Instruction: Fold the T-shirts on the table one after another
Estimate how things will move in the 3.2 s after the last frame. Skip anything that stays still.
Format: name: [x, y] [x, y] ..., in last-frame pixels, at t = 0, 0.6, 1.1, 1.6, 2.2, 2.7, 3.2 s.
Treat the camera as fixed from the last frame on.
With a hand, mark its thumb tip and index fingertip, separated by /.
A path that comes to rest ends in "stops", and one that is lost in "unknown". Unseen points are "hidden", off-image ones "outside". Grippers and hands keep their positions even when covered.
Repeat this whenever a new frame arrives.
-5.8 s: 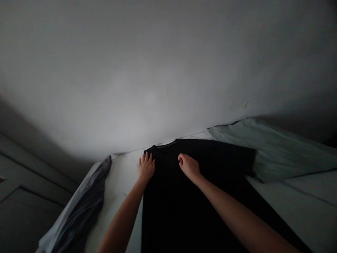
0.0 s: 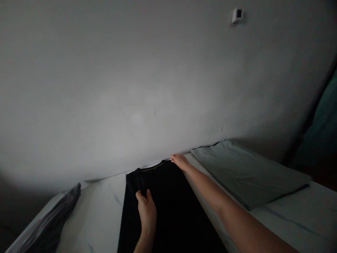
left hand: [148, 190]/[145, 190] [161, 197]/[163, 186] [155, 195]/[153, 188] [143, 193]/[143, 191] [147, 193]/[147, 192] [179, 229]/[173, 233] outside
right hand: [172, 161]/[172, 160] [177, 171]/[175, 167] [175, 172]/[174, 165] [176, 170]/[174, 163] [180, 198]/[179, 184] outside [209, 232]/[197, 213]

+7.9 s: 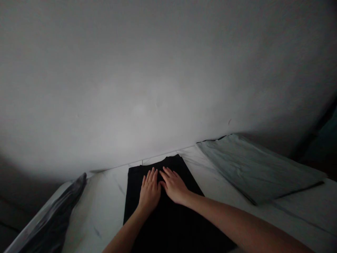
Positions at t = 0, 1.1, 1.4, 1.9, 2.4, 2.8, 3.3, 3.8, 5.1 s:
black T-shirt: [166, 207] [166, 207] [166, 207] [164, 204] [165, 200] [164, 201] [163, 199] [167, 193] [246, 171]
left hand: [156, 182]/[156, 172] [141, 232]/[143, 210] outside/[158, 246] [127, 180]/[124, 180] [131, 170]/[128, 172] [132, 168]/[130, 169] [132, 170]/[127, 174] [135, 154]/[130, 158] [211, 138]/[206, 140]
right hand: [163, 180]/[162, 170] [183, 196]/[189, 179] [182, 247]/[179, 212] [186, 168]/[186, 167] [177, 157]/[180, 158] [176, 157]/[180, 158] [178, 156]/[183, 157] [182, 140]/[187, 146] [245, 120]/[252, 127]

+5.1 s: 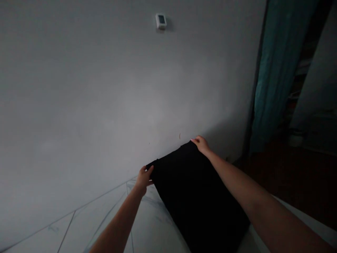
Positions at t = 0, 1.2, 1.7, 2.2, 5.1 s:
black T-shirt: [196, 193] [194, 193] [196, 186] [194, 187] [203, 204]
left hand: [155, 163]/[153, 166] [154, 167]/[151, 168] [168, 190]/[159, 186] [178, 218]/[176, 213] unknown
right hand: [188, 136]/[196, 142] [189, 148]/[193, 151] [215, 165]/[222, 173] [224, 171]/[229, 177] unknown

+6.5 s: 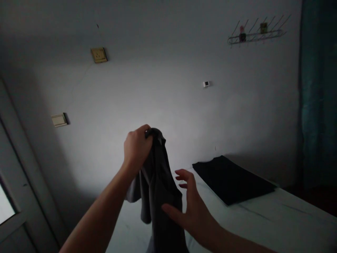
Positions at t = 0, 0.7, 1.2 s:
dark grey T-shirt: [158, 193] [142, 168] [144, 183]
left hand: [149, 135]/[152, 135] [93, 87]/[90, 100] [108, 131]/[106, 137]
right hand: [166, 198]/[176, 172] [182, 106]/[183, 109] [189, 135]/[190, 133]

